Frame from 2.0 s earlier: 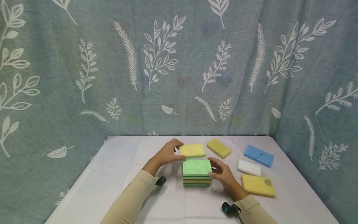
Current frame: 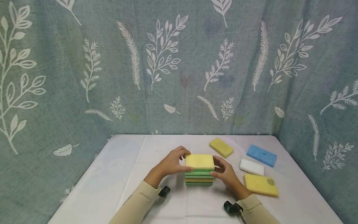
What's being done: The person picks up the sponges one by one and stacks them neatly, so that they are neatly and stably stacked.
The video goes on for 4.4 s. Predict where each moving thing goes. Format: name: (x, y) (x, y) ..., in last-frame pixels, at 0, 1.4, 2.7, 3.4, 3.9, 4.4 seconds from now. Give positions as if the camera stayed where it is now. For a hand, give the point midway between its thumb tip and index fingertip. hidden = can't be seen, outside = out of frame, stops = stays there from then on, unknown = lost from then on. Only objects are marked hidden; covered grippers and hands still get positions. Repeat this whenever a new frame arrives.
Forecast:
right hand: (204, 163) (204, 164) (211, 158) (217, 147) (218, 145) (216, 147)

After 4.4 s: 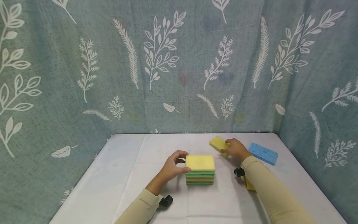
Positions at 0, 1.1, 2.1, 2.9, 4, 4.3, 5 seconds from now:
plain yellow sponge: (220, 146) (218, 146) (215, 146) (211, 148) (202, 158) stops
right hand: (216, 146) (215, 147) (212, 147) (208, 150) (200, 158) (199, 159) (198, 161)

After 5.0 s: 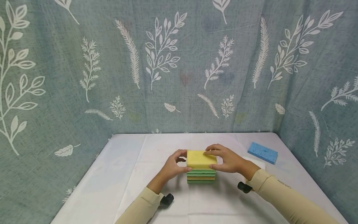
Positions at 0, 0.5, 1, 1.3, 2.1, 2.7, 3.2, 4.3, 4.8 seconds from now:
yellow sponge with a gray spot: (253, 182) (253, 182) (253, 182) (253, 182) (253, 182) (253, 182) (255, 179) (251, 178) (244, 167)
right hand: (199, 160) (200, 162) (200, 161) (204, 160) (222, 165) (238, 173) (245, 178) (248, 180) (241, 169)

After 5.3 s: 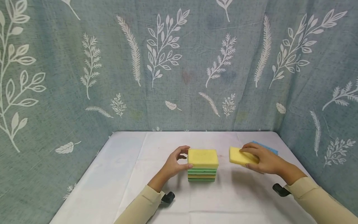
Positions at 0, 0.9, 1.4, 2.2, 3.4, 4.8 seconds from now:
yellow sponge with a gray spot: (244, 157) (226, 149) (218, 150) (205, 153) stops
right hand: (235, 157) (217, 151) (209, 152) (197, 154) stops

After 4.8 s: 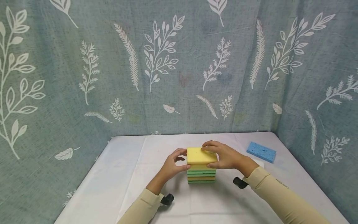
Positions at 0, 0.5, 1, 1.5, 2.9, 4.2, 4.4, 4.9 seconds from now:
right hand: (197, 157) (205, 155) (218, 153) (233, 156) (251, 151) (254, 154) (254, 154) (252, 151)

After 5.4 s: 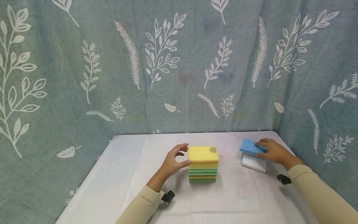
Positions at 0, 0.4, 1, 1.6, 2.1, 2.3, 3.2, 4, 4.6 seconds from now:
blue sponge: (253, 148) (249, 147) (241, 142) (232, 141) (224, 141) (220, 142) (209, 148) (205, 151) (204, 151)
right hand: (248, 149) (243, 149) (234, 144) (226, 143) (218, 144) (214, 144) (204, 150) (199, 153) (199, 153)

